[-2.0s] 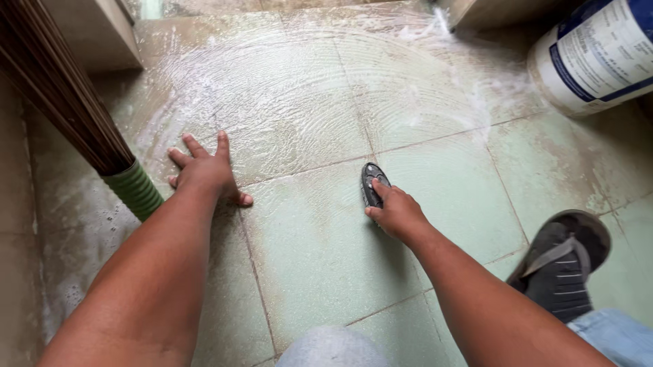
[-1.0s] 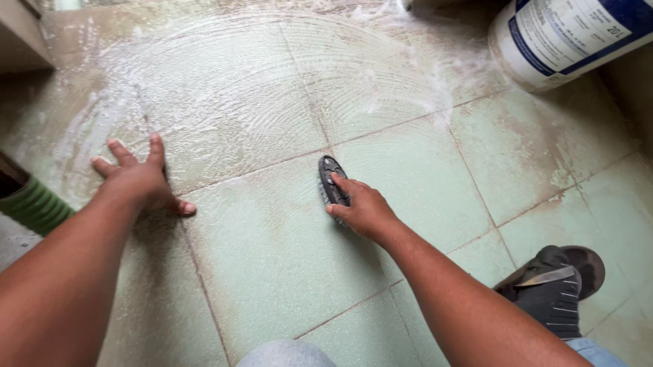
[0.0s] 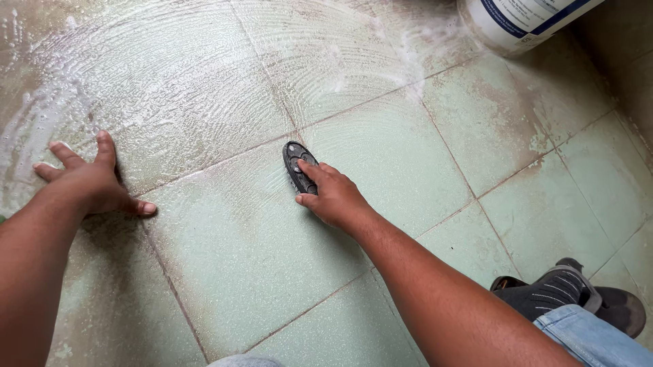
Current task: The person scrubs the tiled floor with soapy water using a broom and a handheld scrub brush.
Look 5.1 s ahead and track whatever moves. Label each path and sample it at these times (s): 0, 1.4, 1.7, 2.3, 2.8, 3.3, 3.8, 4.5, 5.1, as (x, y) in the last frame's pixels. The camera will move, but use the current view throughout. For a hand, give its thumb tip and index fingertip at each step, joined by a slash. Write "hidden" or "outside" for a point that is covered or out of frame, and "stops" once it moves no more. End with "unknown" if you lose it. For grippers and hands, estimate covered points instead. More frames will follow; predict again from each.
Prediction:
black oval scrub brush: (303, 172) (334, 111) (347, 119) (366, 116) (341, 111) (340, 105) (344, 113) (346, 81) (334, 86)
left hand: (157, 208)/(99, 133) (174, 232)/(120, 157) (162, 227)/(121, 142) (178, 228)/(136, 147) (174, 230)/(126, 156) (179, 226)/(127, 155) (174, 225)/(126, 150) (170, 236)/(129, 158) (169, 229)/(126, 154)
right hand: (298, 200)/(302, 161) (335, 139)/(335, 100) (343, 148)/(349, 108) (360, 143)/(362, 102) (343, 140)/(344, 100) (342, 137)/(343, 99) (344, 141)/(347, 102) (341, 115)/(336, 77) (340, 113)/(341, 76)

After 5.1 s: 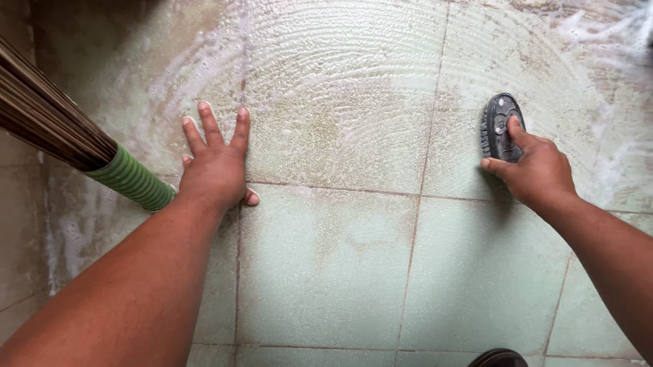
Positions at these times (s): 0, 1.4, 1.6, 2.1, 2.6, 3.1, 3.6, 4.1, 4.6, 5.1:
black oval scrub brush: (503, 131) (291, 106) outside outside (205, 52) (350, 33) outside outside outside outside
left hand: (254, 208)/(249, 111) (228, 178)/(219, 123) (218, 188)/(211, 123) (222, 230)/(210, 129) (214, 233)/(195, 125) (209, 216)/(179, 105) (211, 198)/(177, 90) (224, 202)/(194, 97) (229, 192)/(204, 82) (224, 195)/(199, 85)
right hand: (487, 168)/(521, 121) (320, 129)/(315, 82) (485, 19)/outside (322, 34)/outside (228, 87)/(216, 41) (368, 71)/(370, 36) (503, 1)/outside outside outside (409, 0)/outside

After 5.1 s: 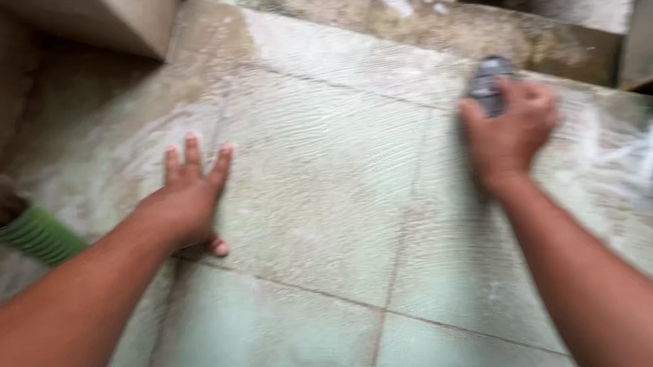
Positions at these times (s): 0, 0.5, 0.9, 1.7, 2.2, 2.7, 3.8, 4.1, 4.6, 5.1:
black oval scrub brush: (493, 90) (352, 152) (311, 86) (330, 187) (589, 211) (429, 262) (314, 275) (474, 240) (306, 252) (495, 255)
left hand: (218, 256)/(225, 147) (231, 258)/(239, 148) (236, 261)/(246, 153) (238, 252)/(246, 142) (245, 241)/(235, 130) (241, 243)/(273, 140) (248, 227)/(309, 145) (250, 226)/(311, 142) (253, 208)/(309, 132) (257, 201)/(312, 130)
right hand: (436, 111)/(465, 88) (363, 163)/(368, 124) (297, 138)/(296, 100) (350, 202)/(348, 159) (514, 213)/(550, 193) (417, 283)/(450, 257) (321, 303)/(328, 260) (446, 254)/(477, 234) (301, 276)/(296, 242) (464, 271)/(495, 241)

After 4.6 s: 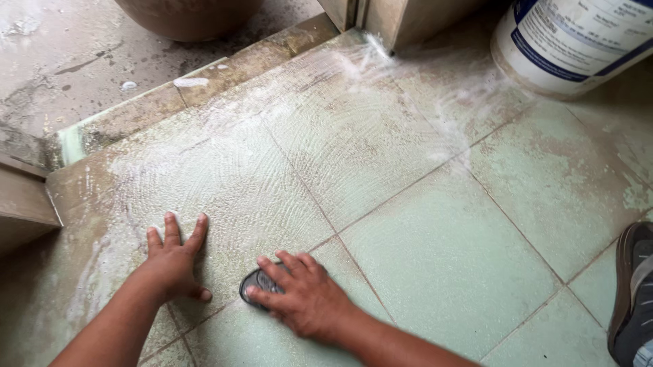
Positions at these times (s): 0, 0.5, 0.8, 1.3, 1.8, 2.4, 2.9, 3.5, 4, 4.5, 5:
black oval scrub brush: (265, 287) (378, 182) (319, 213) (251, 305) (457, 166) (341, 157) (183, 274) (246, 212) (399, 174) (363, 189) (257, 312)
left hand: (211, 300)/(208, 215) (214, 295)/(212, 213) (211, 299)/(207, 218) (208, 284)/(195, 213) (190, 284)/(166, 218) (164, 296)/(165, 219) (178, 296)/(142, 228) (168, 303)/(144, 230) (172, 306)/(146, 234) (195, 286)/(140, 227) (199, 291)/(146, 227)
right hand: (277, 307)/(251, 286) (374, 208)/(370, 175) (330, 243)/(321, 215) (270, 296)/(261, 256) (426, 178)/(447, 155) (330, 187)/(334, 159) (214, 288)/(189, 260) (263, 238)/(254, 209) (378, 200)/(385, 168) (364, 218)/(367, 185) (275, 341)/(262, 295)

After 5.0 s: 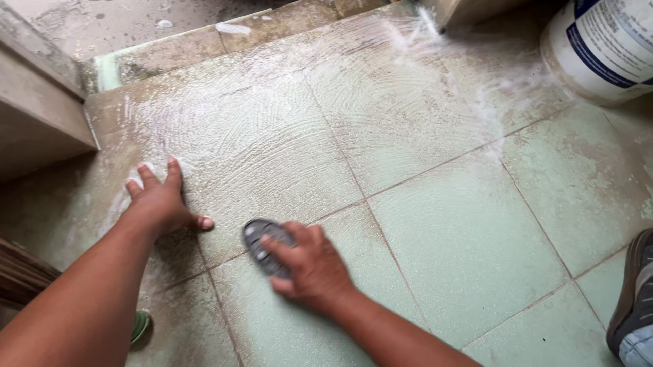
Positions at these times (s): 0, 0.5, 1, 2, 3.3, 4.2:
black oval scrub brush: (270, 248) (460, 159) (385, 132) (519, 130) (584, 258) outside
left hand: (215, 224)/(171, 157) (212, 226)/(168, 159) (218, 216)/(182, 151) (256, 187)/(249, 114) (337, 185)/(342, 119) (435, 225)/(449, 159)
right hand: (284, 276)/(276, 233) (435, 178)/(461, 152) (384, 168)/(388, 138) (485, 146)/(509, 126) (549, 275)/(582, 258) (636, 299)/outside

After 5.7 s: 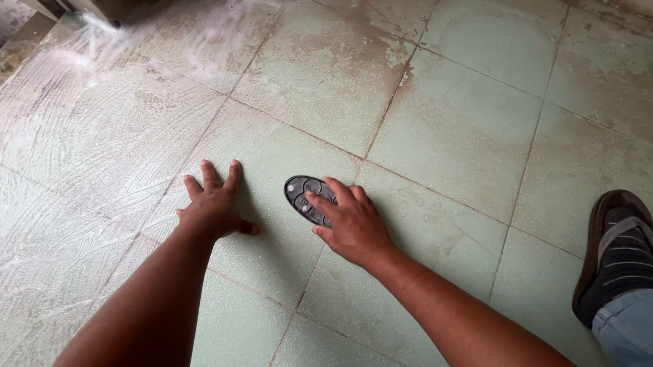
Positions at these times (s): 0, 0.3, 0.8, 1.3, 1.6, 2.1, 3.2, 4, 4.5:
black oval scrub brush: (313, 201) (449, 144) (303, 219) (406, 161) (310, 211) (330, 210) (454, 208) (360, 188) (441, 151)
left hand: (262, 237)/(240, 161) (256, 237)/(234, 161) (255, 233)/(233, 155) (254, 234)/(233, 157) (257, 230)/(236, 153) (260, 241)/(226, 172) (256, 259)/(222, 185) stops
right hand: (325, 224)/(324, 188) (423, 164)/(448, 136) (318, 244)/(308, 206) (391, 188)/(409, 156) (316, 234)/(318, 202) (337, 232)/(346, 202) (424, 218)/(458, 204) (351, 212)/(366, 187) (416, 165)/(441, 146)

